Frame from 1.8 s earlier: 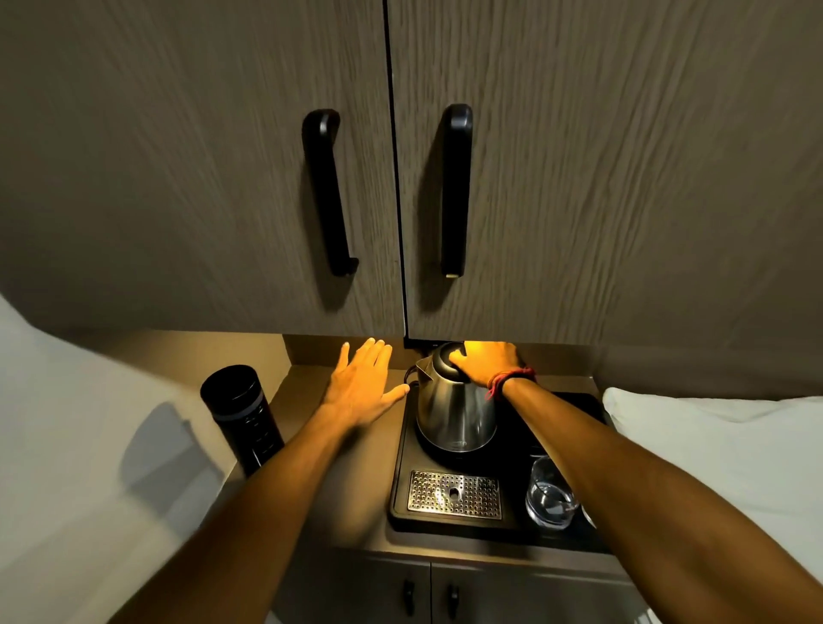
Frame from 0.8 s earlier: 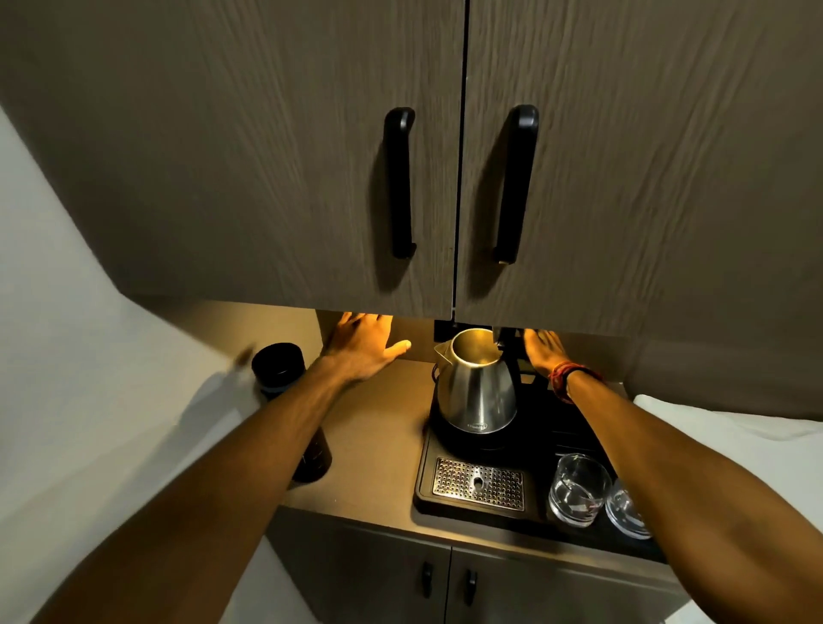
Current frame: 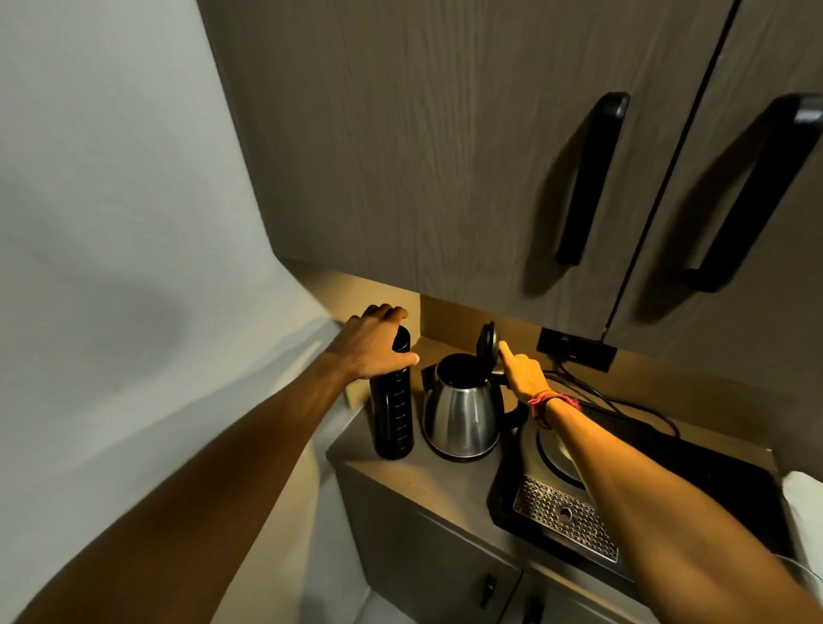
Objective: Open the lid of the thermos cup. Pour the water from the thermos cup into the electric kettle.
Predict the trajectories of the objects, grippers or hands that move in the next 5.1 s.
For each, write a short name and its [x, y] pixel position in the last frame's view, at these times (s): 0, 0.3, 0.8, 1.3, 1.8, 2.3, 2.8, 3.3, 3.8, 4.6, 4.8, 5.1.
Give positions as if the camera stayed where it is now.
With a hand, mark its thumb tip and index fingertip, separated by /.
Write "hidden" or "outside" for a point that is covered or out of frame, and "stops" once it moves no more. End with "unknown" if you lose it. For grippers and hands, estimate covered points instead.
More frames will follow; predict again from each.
black thermos cup: [392, 405] [392, 405] [392, 405] [392, 405] [392, 405] [392, 403] [396, 408] [382, 390] [376, 382] [373, 376] stops
round black thermos lid: [391, 341] [389, 340] [392, 341] [439, 363] [451, 477] stops
left hand: [414, 356]/[404, 315] [412, 354]/[390, 315] [412, 366]/[397, 315] [467, 380]/[448, 340] [474, 494]/[455, 450] [420, 379]/[369, 351] [423, 400]/[396, 372] [429, 401]/[407, 358] [418, 398]/[405, 355] [413, 390]/[404, 350] stops
right hand: [522, 363]/[521, 348] [508, 361]/[510, 341] [506, 381]/[502, 342] [499, 380]/[498, 347] [500, 382]/[498, 350] [499, 375]/[501, 343] [499, 377]/[499, 353] stops

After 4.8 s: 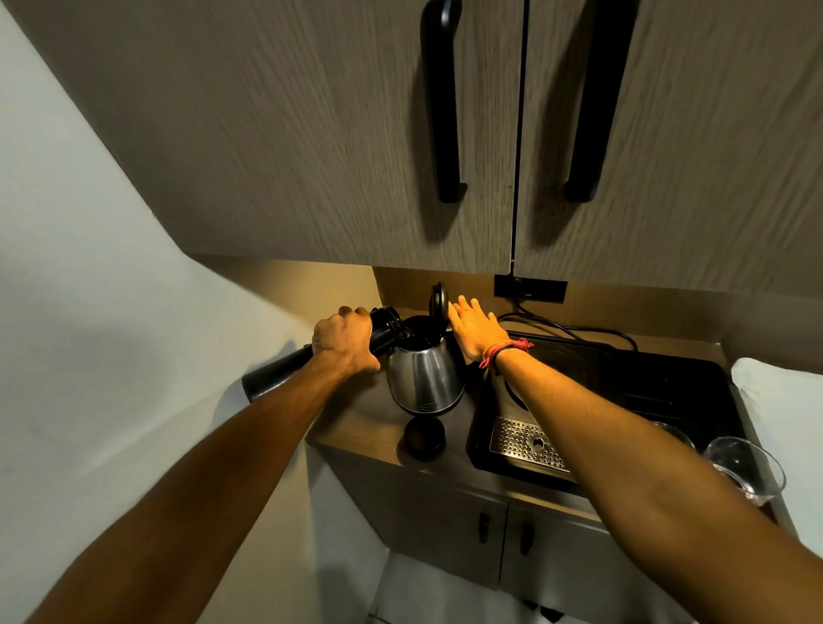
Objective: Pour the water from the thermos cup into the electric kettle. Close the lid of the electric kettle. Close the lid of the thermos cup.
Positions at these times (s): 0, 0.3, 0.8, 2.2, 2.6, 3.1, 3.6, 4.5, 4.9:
black thermos cup: [323, 355] [321, 356] [337, 356] [344, 370] stops
round black thermos lid: [424, 437] [424, 437] [424, 437] [424, 437] [424, 437] [423, 432] [412, 415] [327, 319] [323, 320]
left hand: [370, 361]/[354, 324] [368, 364]/[352, 327] [388, 361]/[364, 327] [412, 349]/[402, 308] [433, 376]/[404, 320] [406, 434]/[399, 390] [380, 456]/[377, 417] [350, 405]/[312, 361] [354, 406]/[314, 363]
right hand: [457, 332]/[453, 303] [454, 333]/[452, 305] [453, 328]/[454, 306] [417, 332]/[420, 307] [422, 338]/[425, 313] [414, 440]/[424, 413] [401, 438]/[406, 383] [319, 341]/[314, 300] [314, 341]/[310, 303]

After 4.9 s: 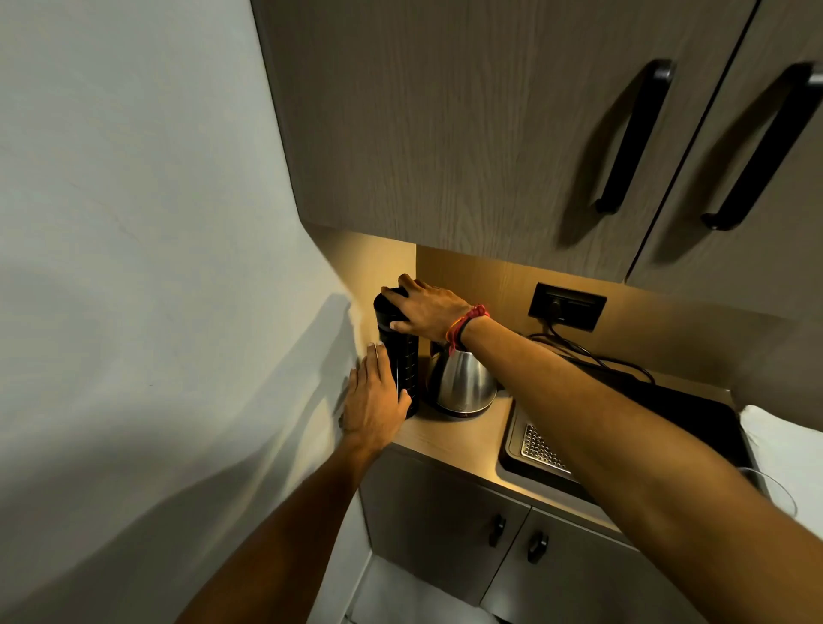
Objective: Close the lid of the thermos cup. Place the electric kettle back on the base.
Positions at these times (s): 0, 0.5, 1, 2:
stainless steel electric kettle: [463, 373] [463, 373] [470, 372] [560, 352]
left hand: [408, 391]/[378, 345] [437, 380]/[428, 356] [486, 368]/[458, 313] [591, 351]/[555, 309]
right hand: [390, 323]/[387, 289] [427, 322]/[438, 275] [502, 356]/[504, 331] [625, 329]/[631, 337]

